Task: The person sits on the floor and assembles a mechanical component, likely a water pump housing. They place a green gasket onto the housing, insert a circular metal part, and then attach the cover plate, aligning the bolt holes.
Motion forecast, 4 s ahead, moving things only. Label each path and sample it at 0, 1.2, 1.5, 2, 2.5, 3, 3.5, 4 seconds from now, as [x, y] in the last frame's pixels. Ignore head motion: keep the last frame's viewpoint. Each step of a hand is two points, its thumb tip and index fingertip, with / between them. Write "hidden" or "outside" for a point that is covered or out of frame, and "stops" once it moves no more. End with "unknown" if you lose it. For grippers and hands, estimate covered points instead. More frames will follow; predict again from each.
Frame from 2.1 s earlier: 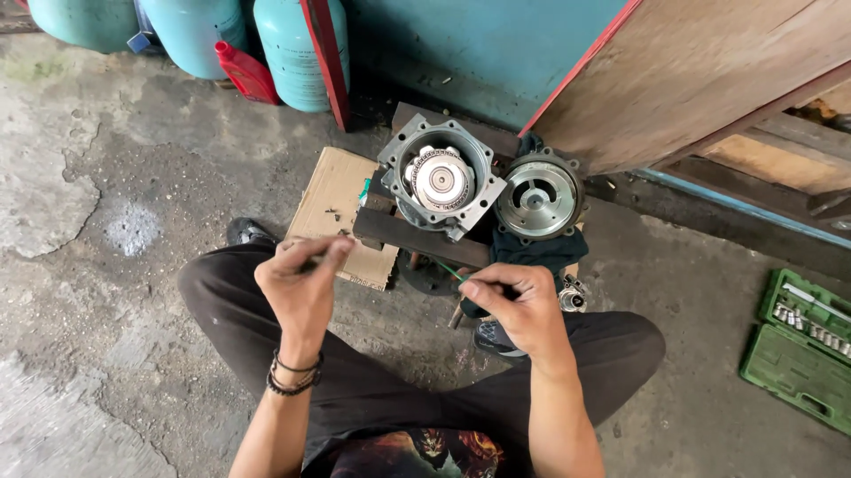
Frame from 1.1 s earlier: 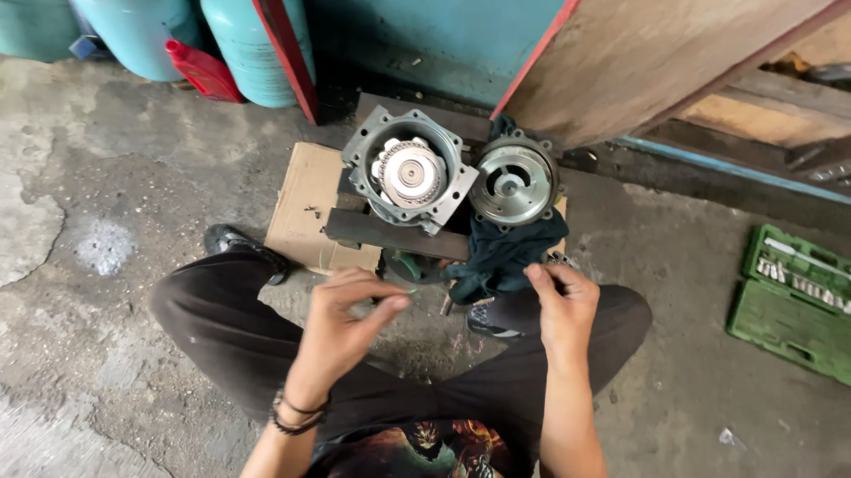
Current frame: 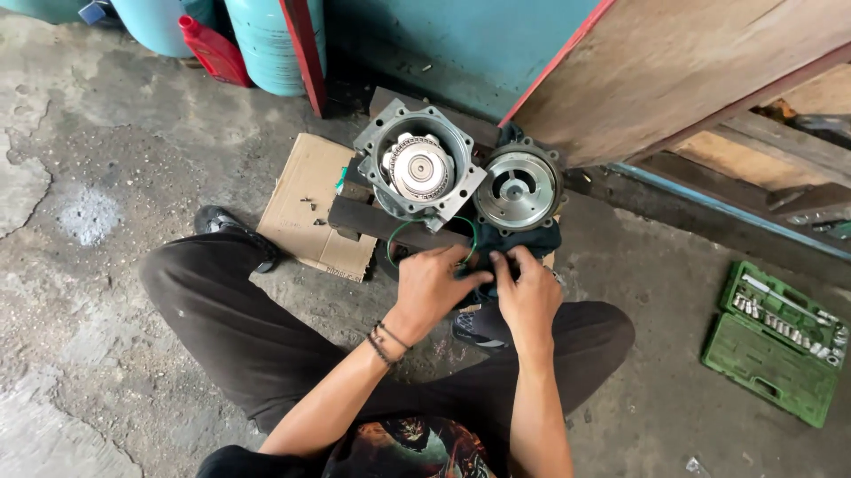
thin green O-ring gasket: [431, 243] [426, 161] [430, 162] [428, 167] [432, 163] [422, 165] [423, 169] [430, 182]
left hand: [484, 278]/[463, 273] [377, 143]/[377, 142] [385, 144]/[385, 135] [399, 146]/[385, 151] [401, 152]/[409, 144] [389, 151]/[388, 130] [399, 199]/[387, 162] [396, 191]/[392, 163]
right hand: [496, 255]/[503, 265] [478, 161]/[477, 155] [478, 155]/[479, 146] [467, 141]/[461, 139] [457, 130]/[454, 125] [447, 120]/[446, 118] [451, 145]/[447, 133] [443, 221]/[443, 207]

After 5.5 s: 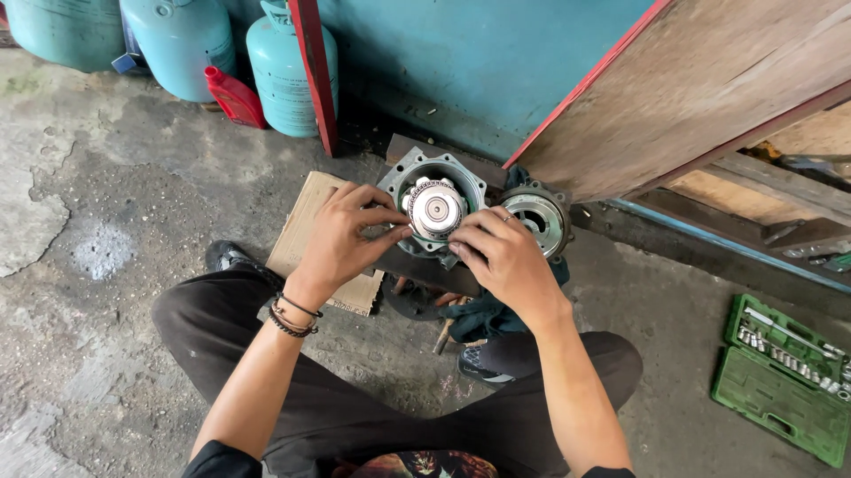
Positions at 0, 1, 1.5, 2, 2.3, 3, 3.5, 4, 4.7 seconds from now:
thin green O-ring gasket: [437, 216] [436, 208] [435, 202] [435, 202] [438, 203] [440, 200] [442, 189] [439, 194] [441, 203]
left hand: [409, 229]/[407, 223] [394, 207]/[385, 190] [397, 193]/[389, 184] [395, 189]/[392, 190] [399, 191]/[390, 192] [407, 181]/[397, 183] [411, 172]/[405, 175] [395, 172]/[390, 173] [393, 189]/[388, 191]
right hand: [454, 242]/[452, 242] [454, 243]/[458, 239] [474, 214]/[485, 211] [474, 211]/[484, 211] [477, 209]/[485, 209] [480, 194]/[487, 200] [477, 190]/[486, 190] [490, 193]/[498, 194] [486, 208]/[494, 214]

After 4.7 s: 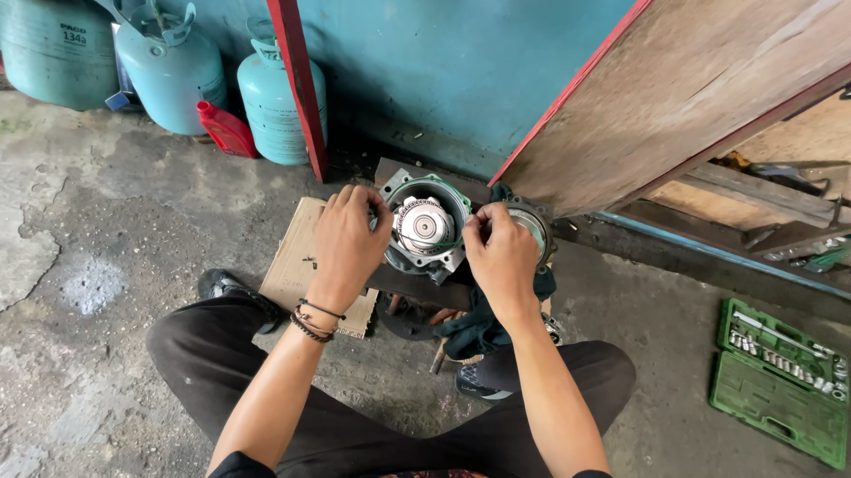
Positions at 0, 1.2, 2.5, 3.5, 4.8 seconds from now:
left hand: [381, 206]/[377, 208] [384, 211]/[395, 197] [406, 244]/[391, 198] [423, 217]/[420, 184] [414, 212]/[408, 191]
right hand: [472, 221]/[480, 226] [462, 236]/[466, 219] [456, 250]/[465, 225] [437, 221]/[446, 189] [441, 231]/[457, 200]

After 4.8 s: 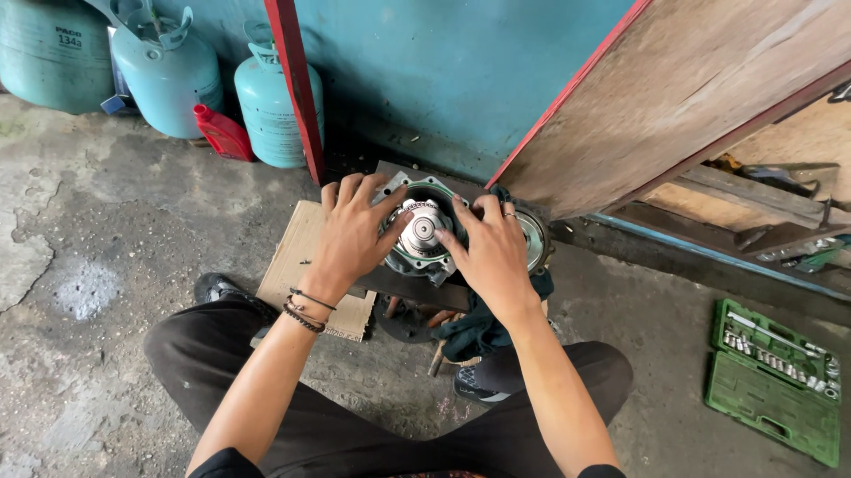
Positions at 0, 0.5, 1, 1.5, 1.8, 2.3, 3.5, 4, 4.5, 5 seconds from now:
left hand: [411, 213]/[405, 192] [396, 232]/[391, 206] [394, 239]/[387, 209] [392, 236]/[386, 207] [392, 233]/[385, 209] [402, 242]/[385, 210] [375, 242]/[383, 220] [376, 239]/[385, 222] [379, 239]/[385, 214] [392, 264]/[398, 242]
right hand: [438, 231]/[453, 201] [441, 248]/[460, 218] [455, 247]/[459, 223] [455, 247]/[461, 223] [456, 248]/[462, 222] [441, 258]/[451, 230] [441, 269]/[444, 247] [439, 270]/[441, 250] [445, 269]/[446, 250] [444, 274]/[456, 246]

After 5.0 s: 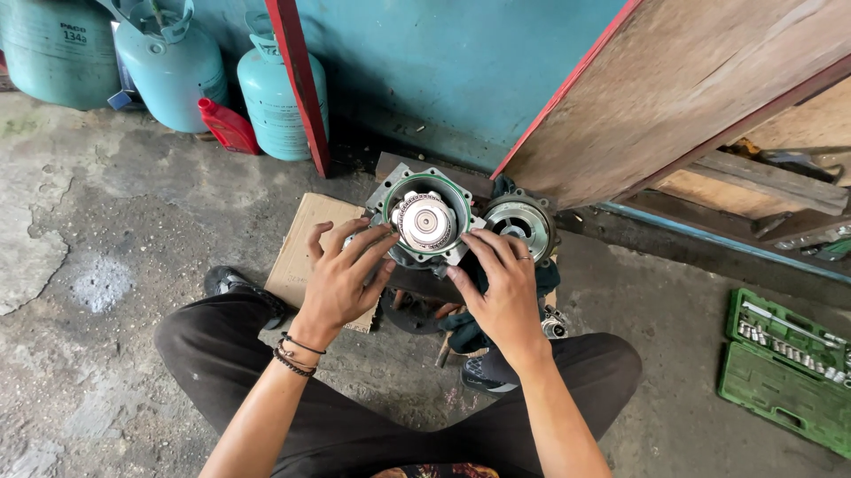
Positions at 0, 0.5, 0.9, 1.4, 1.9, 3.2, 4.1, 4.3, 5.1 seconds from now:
left hand: [394, 257]/[400, 234] [393, 256]/[398, 237] [407, 267]/[414, 251] [409, 267]/[416, 247] [417, 272]/[421, 254] [358, 270]/[355, 248] [249, 258]/[273, 274] [251, 244]/[274, 268] [376, 275]/[363, 265]
right hand: [447, 266]/[459, 238] [443, 269]/[456, 237] [444, 266]/[457, 237] [444, 268]/[458, 233] [442, 271]/[449, 244] [477, 314]/[477, 302] [491, 296]/[483, 304] [480, 298]/[474, 309] [369, 336]/[367, 330]

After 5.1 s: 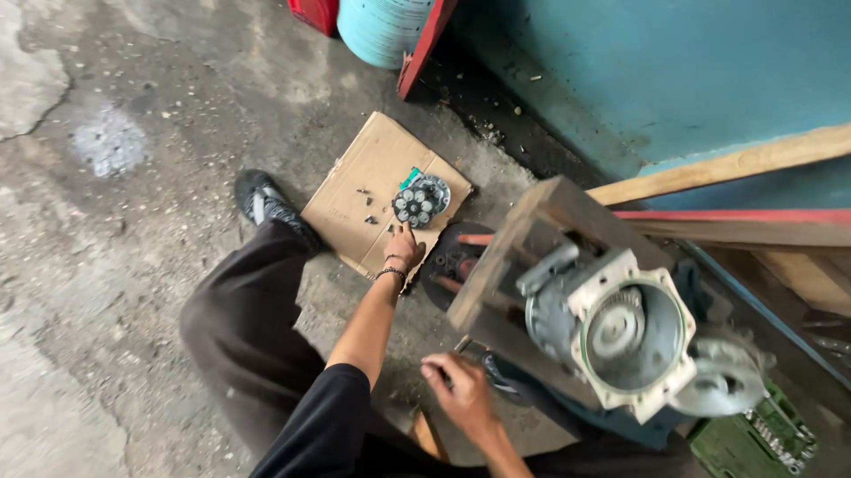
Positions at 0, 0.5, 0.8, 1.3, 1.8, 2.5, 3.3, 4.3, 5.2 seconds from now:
dark round valve plate: [414, 206] [405, 220] [403, 218] [384, 224] [380, 233] [350, 224] hidden hidden hidden
round metal cover plate: [718, 376] [718, 376] [718, 376] [718, 376] [718, 376] [718, 376] [718, 376] [684, 365] [685, 372]
left hand: [420, 244]/[407, 226] [419, 243]/[431, 227] [423, 238]/[430, 229] [379, 244]/[386, 233] [376, 248]/[371, 236] [296, 174]/[304, 184] [553, 353]/[548, 313] [554, 264]/[552, 255] [540, 259]/[533, 244]
right hand: [426, 371]/[426, 363] [417, 371]/[414, 371] [420, 361]/[418, 360] [422, 354]/[421, 349] [421, 354]/[418, 347] [424, 386]/[427, 385] [640, 364]/[719, 343] [654, 359]/[718, 338] [656, 365]/[721, 342]

